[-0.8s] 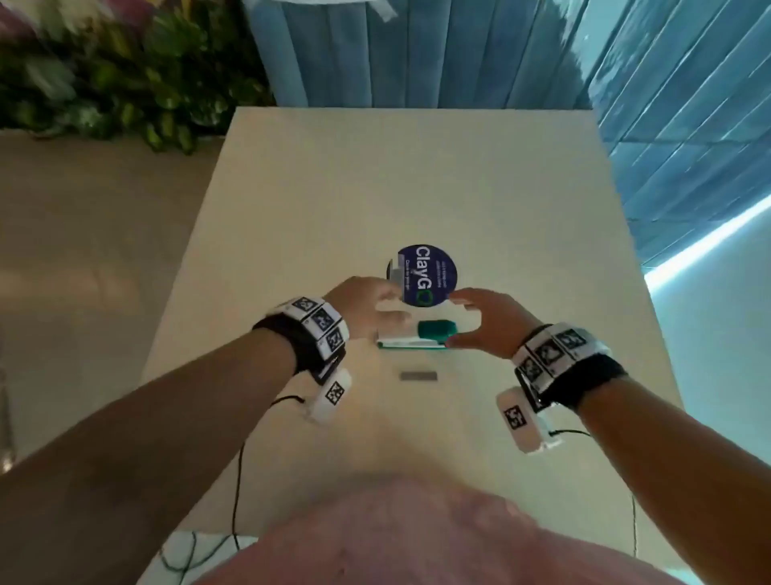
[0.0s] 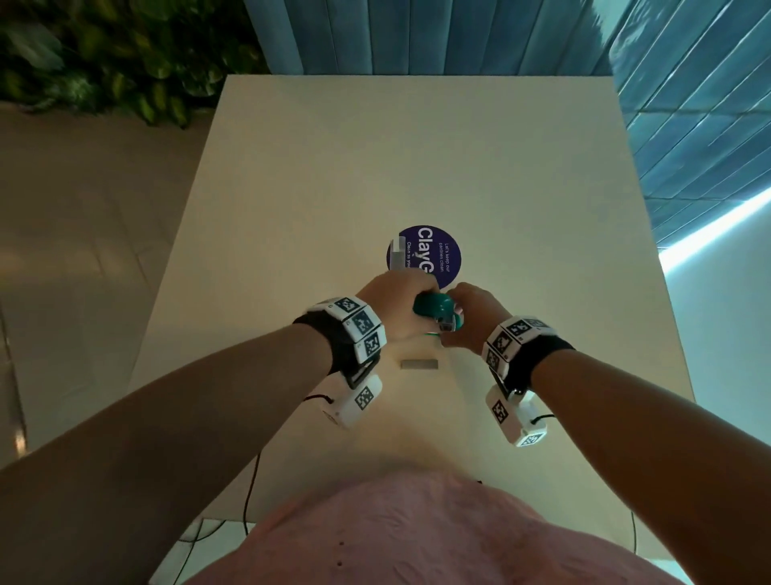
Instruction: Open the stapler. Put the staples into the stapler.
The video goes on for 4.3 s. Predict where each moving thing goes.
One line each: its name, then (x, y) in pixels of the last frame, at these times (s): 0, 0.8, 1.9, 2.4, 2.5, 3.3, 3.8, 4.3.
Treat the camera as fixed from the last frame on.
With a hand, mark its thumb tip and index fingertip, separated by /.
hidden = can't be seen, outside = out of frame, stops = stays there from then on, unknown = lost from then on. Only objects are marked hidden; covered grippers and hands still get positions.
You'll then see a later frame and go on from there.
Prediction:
teal and white stapler: (436, 314) (383, 319) (375, 319) (372, 319) (372, 317) (371, 320) (371, 320) (383, 322)
strip of metal staples: (418, 363) (418, 363) (428, 317) (428, 318) (428, 317) (428, 320) stops
left hand: (437, 327)/(432, 307) (325, 328)/(330, 312) (317, 331)/(323, 311) stops
right hand: (439, 341)/(440, 314) (442, 340)/(439, 313) (422, 317)/(420, 315) (421, 314)/(415, 316) (420, 315)/(415, 316) (421, 324)/(416, 319) (421, 316)/(412, 320) (442, 342)/(443, 310)

